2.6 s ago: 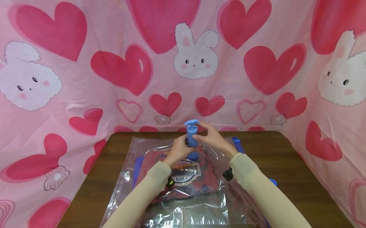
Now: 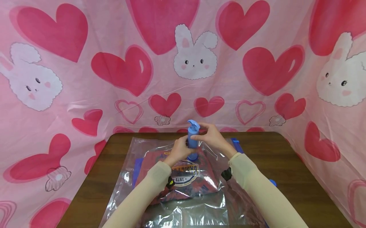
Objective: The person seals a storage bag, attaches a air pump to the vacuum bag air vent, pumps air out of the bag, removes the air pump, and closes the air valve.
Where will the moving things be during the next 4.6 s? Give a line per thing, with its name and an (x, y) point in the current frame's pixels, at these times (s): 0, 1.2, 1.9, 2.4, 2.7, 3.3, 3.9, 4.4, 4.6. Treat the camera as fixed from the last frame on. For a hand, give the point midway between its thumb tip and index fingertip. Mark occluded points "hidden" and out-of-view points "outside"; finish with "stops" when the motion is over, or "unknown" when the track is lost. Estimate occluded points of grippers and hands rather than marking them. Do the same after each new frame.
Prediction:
right hand: (191, 132) (194, 120) (192, 124) (191, 124) (191, 123) (192, 121) (193, 106) (192, 95) (191, 97)

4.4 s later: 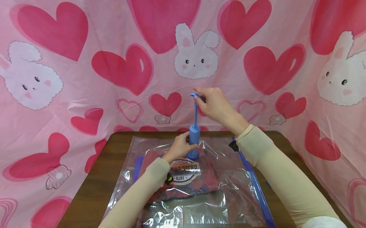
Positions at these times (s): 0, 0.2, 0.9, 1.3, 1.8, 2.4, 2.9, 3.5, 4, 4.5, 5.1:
right hand: (193, 95) (191, 96) (191, 111) (191, 119) (191, 124) (191, 121) (192, 97) (193, 96) (192, 115) (192, 123) (191, 122)

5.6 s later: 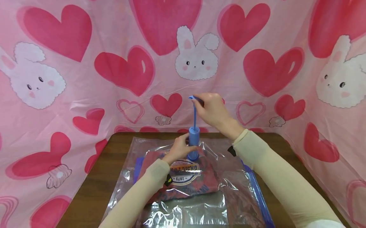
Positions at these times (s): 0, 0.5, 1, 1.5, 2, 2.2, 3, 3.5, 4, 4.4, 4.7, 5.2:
right hand: (192, 101) (192, 94) (192, 110) (191, 124) (191, 126) (191, 125) (195, 93) (194, 106) (193, 120) (193, 125) stops

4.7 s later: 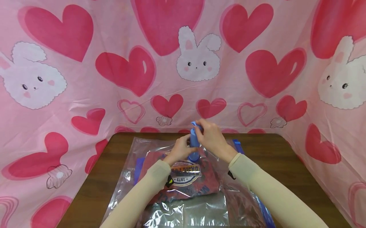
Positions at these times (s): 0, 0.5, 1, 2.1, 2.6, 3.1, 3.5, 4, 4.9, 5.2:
right hand: (194, 128) (194, 126) (195, 107) (199, 105) (197, 119) (196, 128) (195, 129) (196, 128) (200, 96) (200, 99)

